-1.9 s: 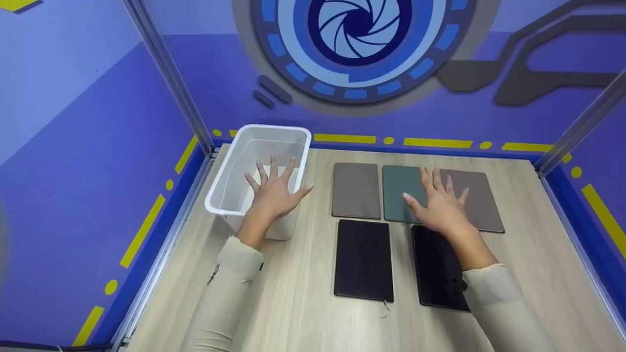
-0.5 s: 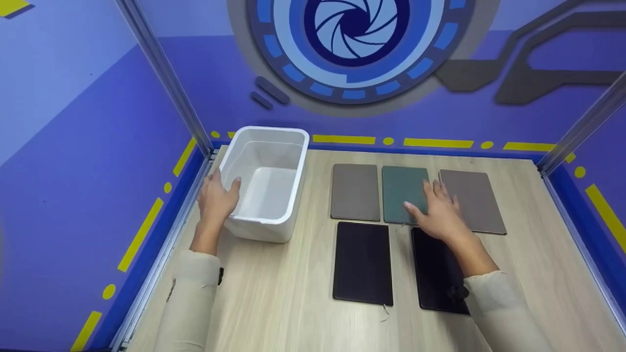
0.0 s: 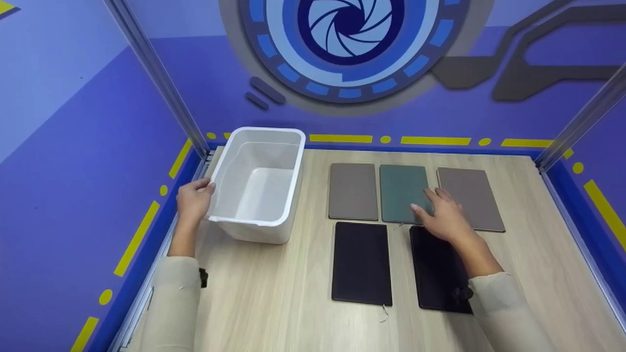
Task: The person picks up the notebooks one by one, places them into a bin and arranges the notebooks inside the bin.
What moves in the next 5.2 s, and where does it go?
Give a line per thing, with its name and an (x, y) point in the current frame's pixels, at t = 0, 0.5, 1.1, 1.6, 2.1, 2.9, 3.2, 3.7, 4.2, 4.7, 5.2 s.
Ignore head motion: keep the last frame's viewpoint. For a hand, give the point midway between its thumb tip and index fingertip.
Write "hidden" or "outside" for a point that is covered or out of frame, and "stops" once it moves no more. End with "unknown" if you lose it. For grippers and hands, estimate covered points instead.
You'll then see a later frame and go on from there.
left hand: (216, 185) (217, 197) (213, 200) stops
right hand: (421, 201) (428, 202) (442, 206) (454, 211) (471, 221) (457, 246) (455, 250) (458, 252) stops

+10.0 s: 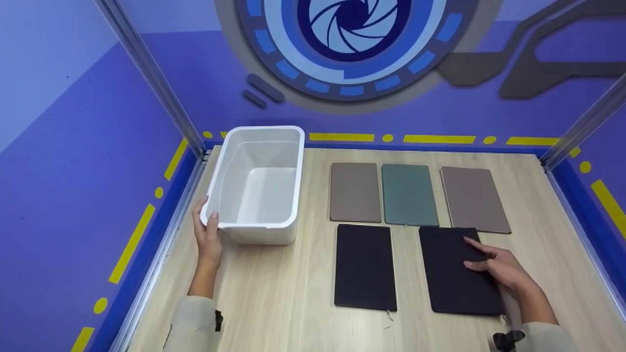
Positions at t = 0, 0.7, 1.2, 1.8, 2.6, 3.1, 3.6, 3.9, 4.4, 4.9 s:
black notebook: (460, 270) (461, 271) (464, 271) (463, 268) (457, 250) (436, 226) (409, 213) (393, 204) (358, 188) (324, 185)

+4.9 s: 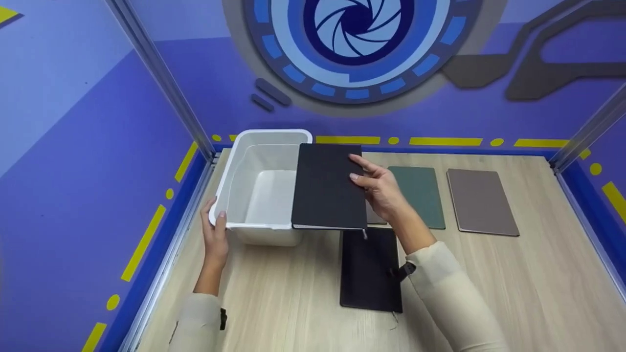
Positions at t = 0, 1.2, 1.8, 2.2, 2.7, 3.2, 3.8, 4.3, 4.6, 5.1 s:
black notebook: (329, 186) (272, 174) (269, 183) (268, 182) (275, 193) (277, 201) stops
right hand: (354, 168) (300, 161) (292, 163) (288, 162) (286, 167) (286, 168) (288, 166) (321, 160) (352, 161) (391, 189)

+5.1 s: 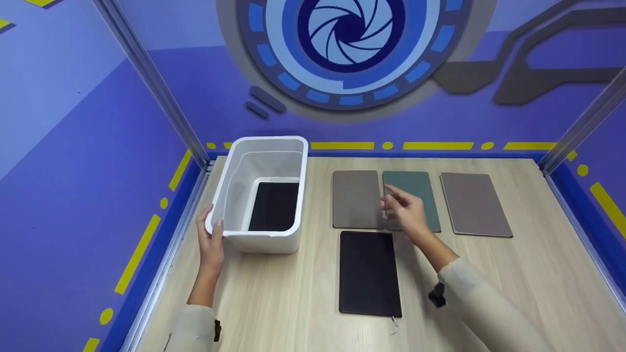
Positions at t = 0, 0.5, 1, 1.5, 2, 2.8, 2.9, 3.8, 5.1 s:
black notebook: (369, 273) (369, 273) (369, 273) (369, 273) (369, 273) (367, 273) (365, 272) (367, 271) (386, 272)
right hand: (387, 194) (405, 215) (414, 238) (409, 251) (394, 260) (382, 267) (381, 267) (384, 262) (392, 262)

